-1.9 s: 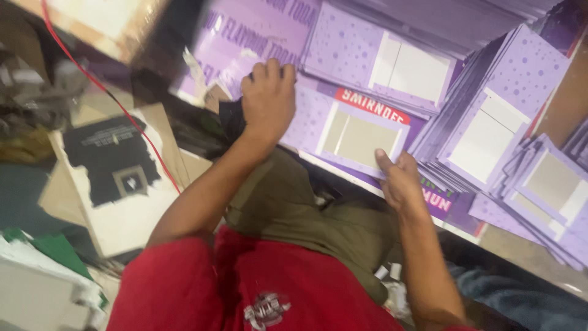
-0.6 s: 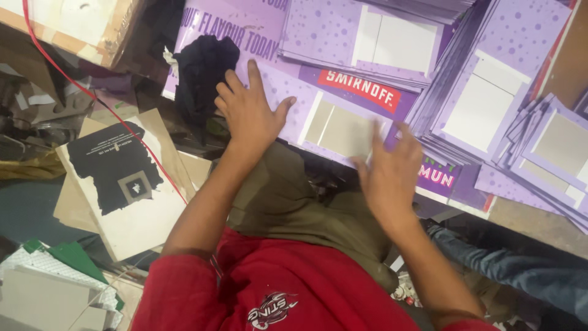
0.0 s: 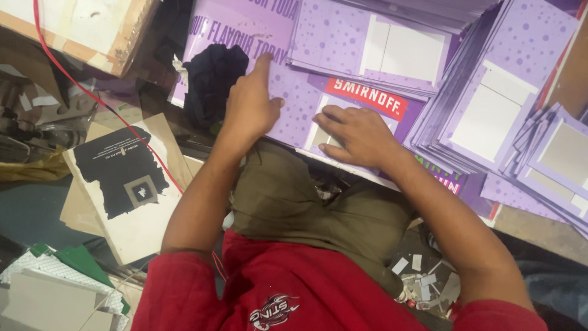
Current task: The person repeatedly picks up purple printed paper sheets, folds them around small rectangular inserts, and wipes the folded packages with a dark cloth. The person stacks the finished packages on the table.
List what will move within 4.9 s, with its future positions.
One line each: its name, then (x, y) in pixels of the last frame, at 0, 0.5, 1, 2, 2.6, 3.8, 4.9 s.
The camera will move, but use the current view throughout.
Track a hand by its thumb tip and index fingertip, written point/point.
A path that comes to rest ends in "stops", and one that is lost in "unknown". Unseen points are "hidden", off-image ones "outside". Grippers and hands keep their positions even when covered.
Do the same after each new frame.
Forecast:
purple folding card with grey insert: (314, 121) (309, 116) (305, 120) (327, 143) (329, 137) (297, 118) (306, 134)
left hand: (278, 105)/(265, 60) (282, 99)/(272, 76) (267, 102)/(257, 89) (304, 113)/(298, 100) (290, 102)/(288, 90) (260, 101)/(255, 101) (262, 105)/(254, 102)
right hand: (324, 149)/(319, 119) (325, 120)/(319, 102) (327, 118)/(322, 98) (322, 118)/(318, 102) (316, 133)/(316, 124) (292, 101)/(288, 88) (285, 139)/(274, 129)

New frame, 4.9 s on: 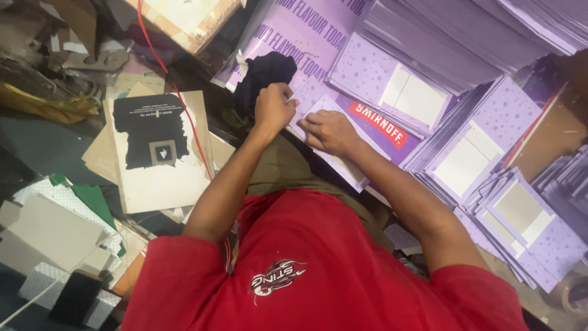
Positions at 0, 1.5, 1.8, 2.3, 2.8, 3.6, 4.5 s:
purple folding card with grey insert: (326, 138) (339, 124) (405, 91) (404, 94) (378, 101) (398, 96) (399, 91)
small stack of purple cards: (388, 87) (388, 87) (388, 87) (396, 104) (376, 98) (392, 102) (395, 98)
purple folding card with white insert: (484, 140) (484, 140) (484, 140) (484, 140) (484, 140) (489, 157) (471, 150)
left hand: (296, 103)/(289, 99) (288, 105)/(289, 102) (341, 78)/(336, 70) (370, 77)/(360, 66) (330, 95)/(335, 75) (360, 79)/(341, 55) (363, 80)/(342, 54)
right hand: (308, 137)/(301, 125) (330, 170)/(357, 121) (391, 133)/(419, 95) (395, 126)/(418, 109) (387, 126)/(405, 116) (448, 162)/(504, 169) (432, 159)/(489, 159)

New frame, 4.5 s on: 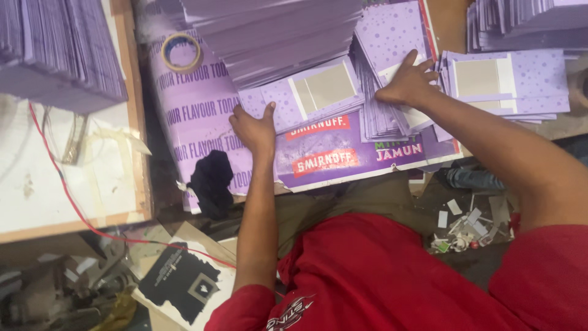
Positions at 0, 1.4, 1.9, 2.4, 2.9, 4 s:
purple folding card with white insert: (400, 64) (444, 53) (435, 75) (439, 69) (439, 66) (439, 56)
left hand: (273, 107)/(242, 107) (401, 133)/(399, 120) (397, 140)/(406, 109) (400, 135)/(402, 103) (403, 133)/(397, 110) (408, 136)/(397, 106)
right hand: (381, 100)/(421, 53) (408, 114)/(432, 63) (419, 107)/(431, 75) (422, 98)/(428, 76) (421, 96)/(433, 69) (420, 96)/(435, 68)

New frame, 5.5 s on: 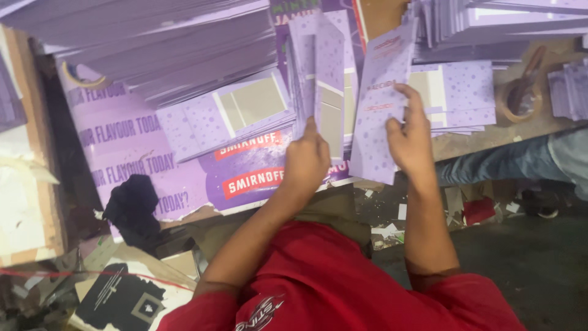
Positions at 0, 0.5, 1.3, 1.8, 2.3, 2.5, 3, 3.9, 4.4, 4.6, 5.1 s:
dark cloth: (133, 211) (133, 211) (98, 196) (242, 188) (214, 195) (225, 196) (175, 178) (193, 169) (196, 166) (199, 168) (204, 164)
purple folding card with white insert: (382, 101) (307, 145) (223, 193) (217, 194) (221, 199) (219, 198) (225, 189) (223, 182) (227, 177) stops
left hand: (321, 135)/(313, 113) (303, 145)/(300, 131) (107, 190)/(82, 189) (260, 188)/(250, 182) (220, 189)/(212, 186) (233, 196)/(227, 194) (218, 192)/(208, 177) (213, 178)/(215, 175) (220, 178)/(219, 176) (219, 181)/(217, 173) (222, 179)/(218, 171)
right hand: (394, 121)/(399, 82) (339, 163)/(342, 132) (259, 175)/(254, 165) (261, 168)/(258, 163) (256, 169)/(256, 163) (256, 169)/(257, 162) (242, 207)/(233, 184) (241, 209)/(233, 181) stops

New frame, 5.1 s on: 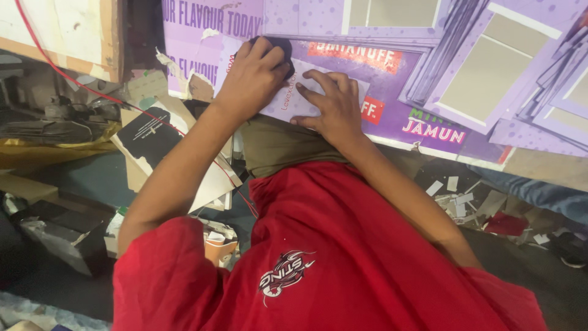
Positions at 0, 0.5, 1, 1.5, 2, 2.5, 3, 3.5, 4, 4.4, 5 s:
dark cloth: (276, 53) (271, 55) (263, 75) (264, 61) (277, 106) (253, 43) (257, 60) (259, 52) (277, 129) (295, 105) (294, 91)
purple folding card with white insert: (292, 85) (291, 87) (289, 85) (288, 89) (287, 87) (284, 86) (286, 87) (289, 88) (280, 87) (267, 91) (269, 90)
left hand: (284, 83)/(284, 71) (279, 82)/(283, 70) (275, 105)/(279, 91) (279, 88)/(280, 79) (286, 132)/(289, 121) (276, 64)/(277, 53) (283, 91)/(275, 74) (276, 64)/(253, 38) (285, 147)/(282, 127) (308, 119)/(306, 98) (312, 95)/(308, 83)
right hand: (294, 126)/(298, 89) (295, 126)/(297, 89) (294, 127)/(296, 89) (295, 129)/(297, 93) (299, 127)/(298, 91) (295, 131)/(298, 93) (295, 131)/(298, 91) (297, 131)/(301, 90) (309, 138)/(300, 87) (312, 113)/(307, 65) (309, 114)/(311, 60)

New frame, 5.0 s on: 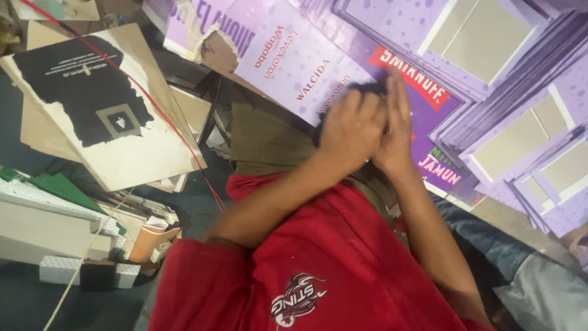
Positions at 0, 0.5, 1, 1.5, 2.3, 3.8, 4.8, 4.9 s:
dark cloth: (358, 99) (295, 39) (329, 108) (274, 51) (289, 16) (255, 1) (235, 39) (235, 39)
purple folding card with white insert: (320, 83) (327, 89) (323, 91) (334, 92) (331, 94) (348, 99) (351, 121) (355, 127)
left hand: (378, 113)/(379, 99) (304, 50)/(307, 24) (340, 120)/(339, 108) (300, 34)/(301, 23) (298, 37)/outside (286, 19)/outside (323, 98)/(308, 77) (334, 110)/(328, 97)
right hand: (349, 123)/(389, 75) (342, 146)/(397, 74) (340, 151)/(396, 88) (342, 144)/(384, 91) (340, 144)/(390, 87) (367, 141)/(379, 111) (339, 160)/(342, 118) (338, 163)/(343, 118)

